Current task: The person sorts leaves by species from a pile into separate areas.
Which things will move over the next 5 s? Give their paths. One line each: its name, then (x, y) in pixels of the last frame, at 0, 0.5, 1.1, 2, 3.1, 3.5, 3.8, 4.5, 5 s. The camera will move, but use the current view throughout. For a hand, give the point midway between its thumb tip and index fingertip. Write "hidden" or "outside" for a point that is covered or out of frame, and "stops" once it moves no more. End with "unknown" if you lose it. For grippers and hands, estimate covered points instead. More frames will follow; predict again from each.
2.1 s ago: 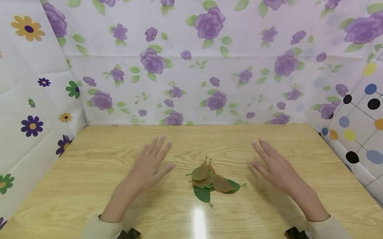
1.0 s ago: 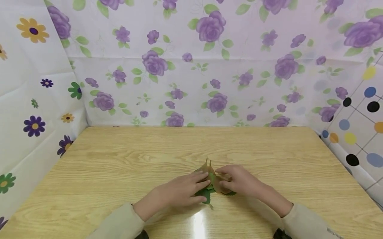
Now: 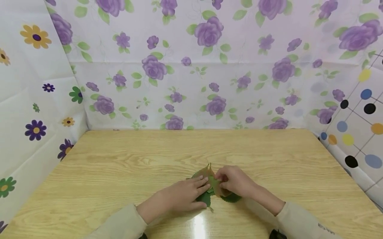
brown oval leaf: (219, 187) (221, 173) (233, 153) (255, 146) (260, 144) stops
brown pointed leaf: (203, 173) (203, 173) (203, 173) (203, 173) (203, 173) (203, 173) (203, 173) (197, 174) (195, 174)
right hand: (215, 181) (219, 164) (232, 145) (253, 139) (258, 138) stops

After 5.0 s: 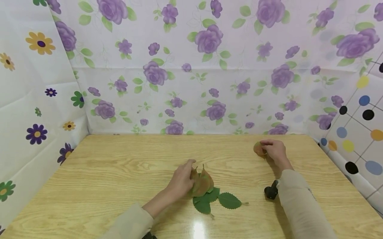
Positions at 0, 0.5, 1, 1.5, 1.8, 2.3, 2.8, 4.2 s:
brown pointed leaf: (194, 179) (193, 182) (202, 162) (220, 149) (226, 143) (234, 151) (245, 151) (247, 150)
left hand: (192, 169) (193, 169) (201, 153) (218, 141) (223, 138) (229, 145) (238, 146) (239, 146)

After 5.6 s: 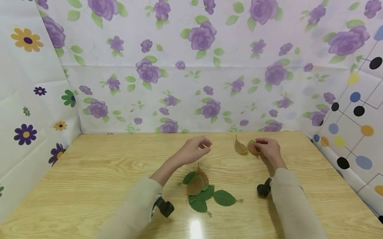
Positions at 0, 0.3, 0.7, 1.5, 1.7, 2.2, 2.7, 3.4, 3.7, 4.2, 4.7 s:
brown teardrop leaf: (203, 178) (203, 178) (203, 178) (203, 178) (203, 178) (203, 178) (203, 178) (202, 180) (203, 176) (202, 170) (217, 149)
left hand: (209, 147) (198, 160) (195, 182) (193, 194) (193, 194) (194, 193) (194, 192) (194, 192) (194, 192) (193, 192) (190, 193)
right hand: (251, 141) (251, 141) (251, 141) (254, 135) (249, 132) (214, 150) (200, 167) (198, 173) (200, 170) (203, 160) (215, 139)

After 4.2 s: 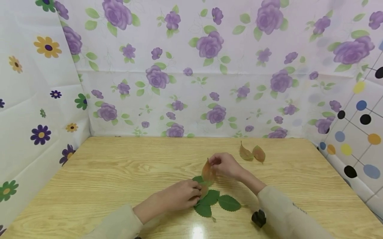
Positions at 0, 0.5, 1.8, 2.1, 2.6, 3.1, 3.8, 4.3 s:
brown teardrop leaf: (208, 173) (223, 152) (234, 153) stops
brown rounded leaf: (203, 191) (203, 191) (203, 187) (203, 187) (205, 186) (209, 158) (215, 152) (220, 150)
left hand: (198, 195) (196, 196) (195, 189) (197, 183) (200, 177) (204, 154) (209, 149) (214, 149)
right hand: (208, 164) (221, 143) (232, 147) stops

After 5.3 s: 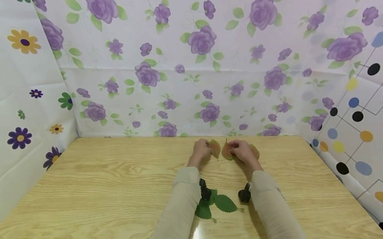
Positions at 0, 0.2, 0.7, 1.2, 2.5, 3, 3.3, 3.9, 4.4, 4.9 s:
green serrated leaf: (213, 196) (213, 196) (213, 196) (213, 196) (213, 196) (213, 196) (213, 196) (203, 201) (201, 199) (200, 195)
left hand: (207, 147) (208, 146) (208, 142) (200, 166) (189, 193) (186, 190) stops
right hand: (226, 146) (226, 147) (225, 147) (226, 146) (225, 146) (224, 139) (216, 144) (200, 188) stops

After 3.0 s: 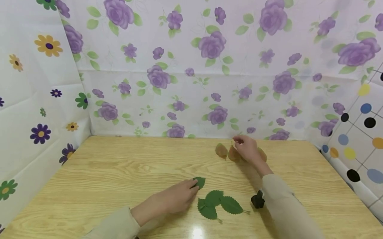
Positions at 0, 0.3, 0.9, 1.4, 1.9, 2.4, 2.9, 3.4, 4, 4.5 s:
green serrated leaf: (214, 199) (214, 199) (212, 198) (211, 196) (210, 192) (210, 185) (205, 158) (197, 155) (194, 156) (194, 156)
left hand: (193, 189) (194, 189) (195, 188) (195, 188) (194, 189) (193, 187) (193, 188) (193, 188) (192, 186) (192, 181)
right hand: (231, 141) (223, 146) (207, 189) (206, 194) (205, 191) (206, 183) (203, 154) (198, 150) (195, 151) (194, 152)

